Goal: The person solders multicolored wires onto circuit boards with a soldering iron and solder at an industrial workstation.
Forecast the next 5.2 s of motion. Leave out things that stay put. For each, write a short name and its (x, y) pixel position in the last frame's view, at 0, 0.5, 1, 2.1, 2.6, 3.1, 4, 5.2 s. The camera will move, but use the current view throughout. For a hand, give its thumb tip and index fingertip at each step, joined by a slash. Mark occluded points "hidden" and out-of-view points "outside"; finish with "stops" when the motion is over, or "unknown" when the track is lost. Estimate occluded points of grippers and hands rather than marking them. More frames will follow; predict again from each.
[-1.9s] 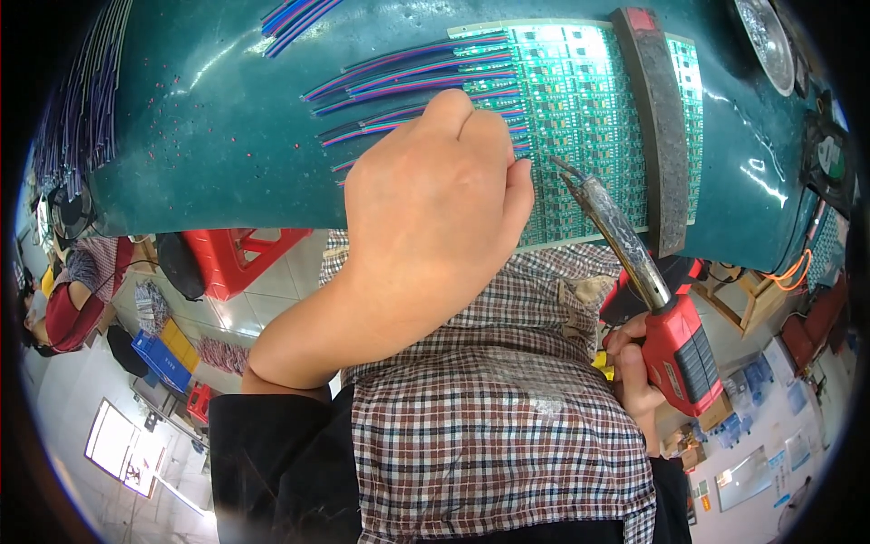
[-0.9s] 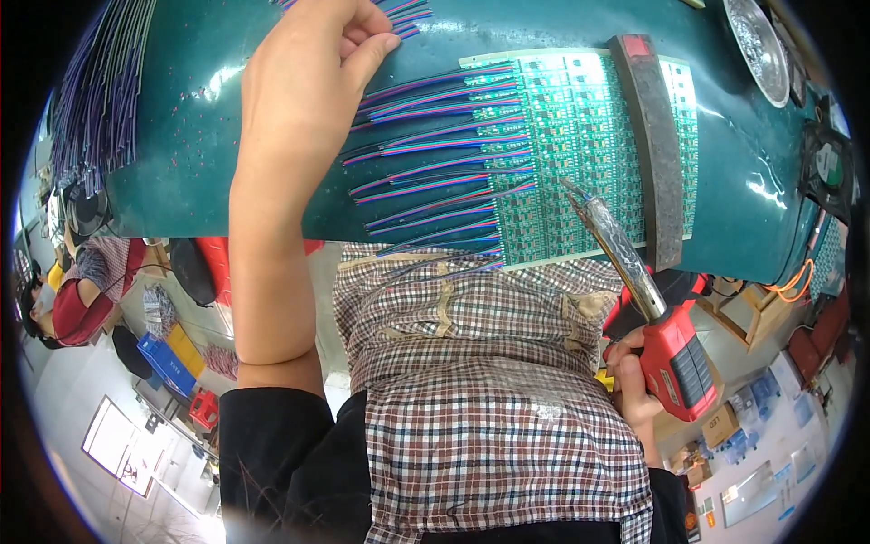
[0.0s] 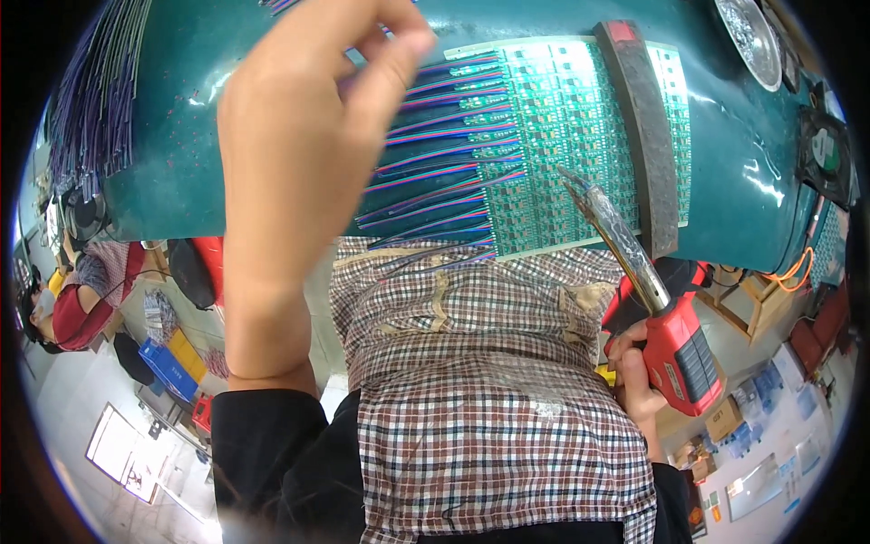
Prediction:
red soldering gun: (669, 322) (653, 320) (646, 314) (651, 323) (652, 325) (656, 327) (664, 327) (657, 326)
multicolored ribbon wire: (356, 57) (524, 185) (523, 181) (522, 181) (522, 180) (521, 177) (455, 204) (455, 204)
multicolored ribbon wire: hidden hidden hidden hidden hidden hidden (406, 13) (372, 4)
left hand: (415, 42)/(400, 33) (507, 186)/(488, 192) (503, 180)/(483, 191) (505, 189)/(483, 189) (507, 189)/(485, 188) (505, 181)/(488, 189) (389, 21)/(373, 18) outside
right hand: (616, 356)/(625, 331) (600, 358)/(609, 341) (596, 353)/(604, 337) (598, 359)/(606, 342) (599, 360)/(608, 344) (604, 359)/(609, 342) (615, 354)/(618, 349) (610, 357)/(613, 352)

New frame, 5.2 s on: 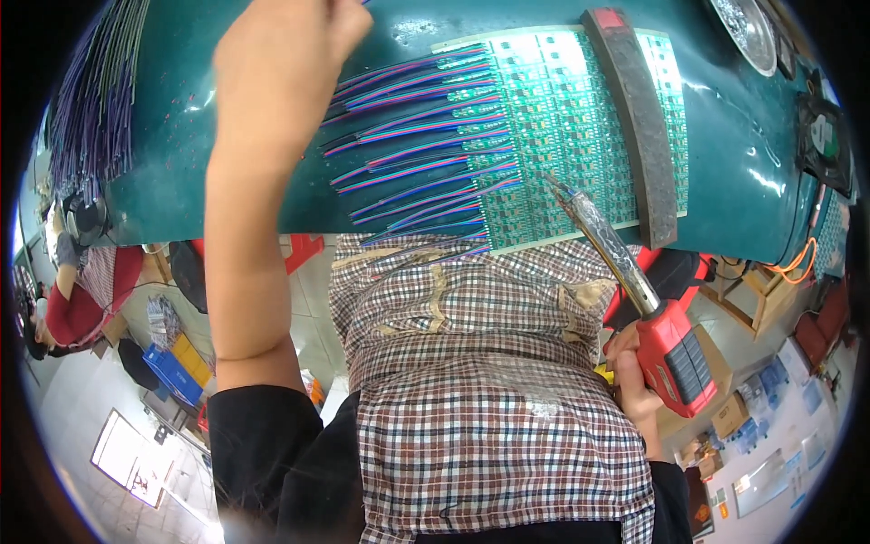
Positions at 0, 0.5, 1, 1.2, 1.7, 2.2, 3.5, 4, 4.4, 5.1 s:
multicolored ribbon wire: (366, 3) (521, 187) (522, 185) (523, 185) (523, 188) (523, 188) (523, 187) (501, 202) (501, 202) hidden
multicolored ribbon wire: hidden hidden hidden hidden hidden hidden hidden hidden (407, 6) (522, 194)
left hand: outside (501, 195)/(487, 196) (505, 185)/(485, 196) (505, 188)/(483, 195) (503, 186)/(486, 193) (505, 197)/(480, 196) (506, 192)/(491, 197) (485, 129)/(460, 129) (382, 17)/(363, 8) (493, 190)/(492, 174)

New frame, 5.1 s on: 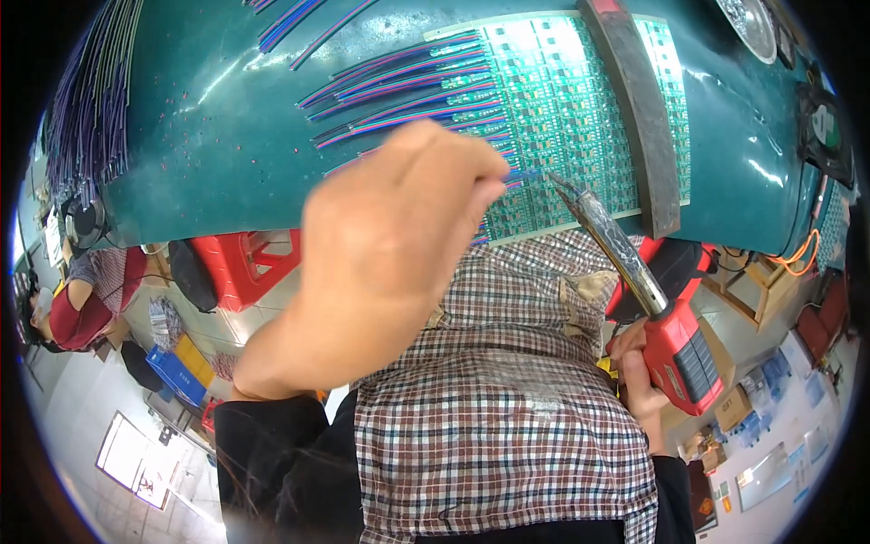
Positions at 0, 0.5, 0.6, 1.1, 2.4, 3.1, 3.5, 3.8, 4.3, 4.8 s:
red soldering gun: (666, 322) (658, 317) (655, 315) (648, 309) (653, 316) (655, 319) (651, 320) (647, 318) (648, 321) (654, 322)
left hand: (482, 182)/(479, 166) (498, 197)/(480, 198) stops

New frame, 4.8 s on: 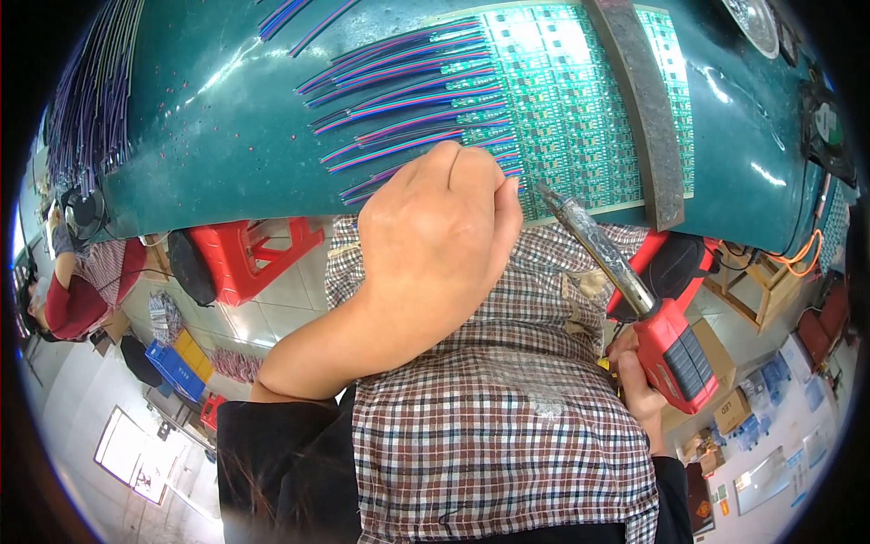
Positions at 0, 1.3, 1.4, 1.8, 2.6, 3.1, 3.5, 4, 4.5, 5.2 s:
multicolored ribbon wire: (518, 180) (515, 190) (515, 190) (514, 190) (450, 208) hidden hidden hidden hidden hidden
multicolored ribbon wire: hidden hidden hidden hidden outside (453, 94) (517, 190) stops
left hand: (498, 188)/(482, 194) (495, 178)/(485, 171) (494, 178)/(484, 171) (493, 178)/(484, 171) (372, 0)/(352, 1) (449, 106)/(444, 98) (500, 194)/(483, 196) (503, 190)/(484, 199) (500, 199)/(478, 197) (501, 191)/(485, 195)

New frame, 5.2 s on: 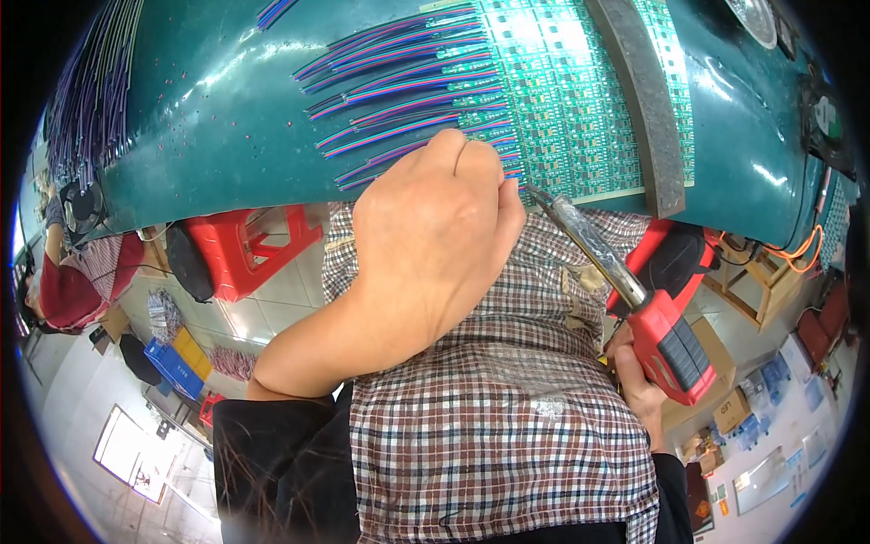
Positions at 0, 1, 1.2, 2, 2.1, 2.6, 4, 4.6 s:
red soldering gun: (650, 313) (662, 320) (666, 320) (669, 319) (671, 325) (647, 317) (652, 321) (645, 318)
multicolored ribbon wire: (521, 184) (518, 179) (505, 184) (452, 207) (452, 207) hidden hidden hidden
multicolored ribbon wire: hidden hidden hidden hidden (450, 72) (523, 198) stops
left hand: (502, 182)/(485, 186) (503, 188)/(489, 187) (503, 179)/(484, 176) outside (440, 75)/(425, 75) (499, 195)/(480, 203) stops
right hand: (602, 355)/(611, 336) (610, 355)/(615, 341) (620, 351)/(620, 346) (620, 350)/(622, 347) (620, 351)/(624, 347) (601, 358)/(611, 339) stops

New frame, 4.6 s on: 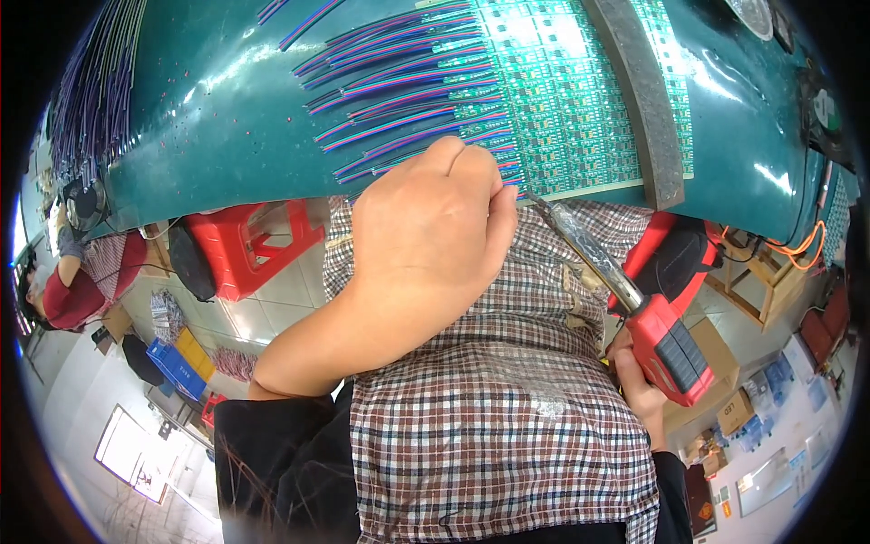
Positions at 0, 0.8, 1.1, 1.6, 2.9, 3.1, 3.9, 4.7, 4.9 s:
red soldering gun: (647, 317) (660, 319) (652, 316) (658, 319) (732, 267) (719, 248) (691, 234) (691, 239) (704, 239)
multicolored ribbon wire: (521, 190) (518, 189) (518, 190) (519, 191) (442, 238) hidden hidden hidden hidden
multicolored ribbon wire: hidden hidden hidden hidden outside (391, 2) (482, 67) stops
right hand: (602, 359)/(613, 338) (605, 361)/(616, 338) (613, 354)/(620, 335) (607, 359)/(617, 338) (677, 299)/(683, 274) (665, 284)/(664, 267) (638, 285)/(645, 261) (637, 289)/(650, 283) (636, 289)/(648, 279)

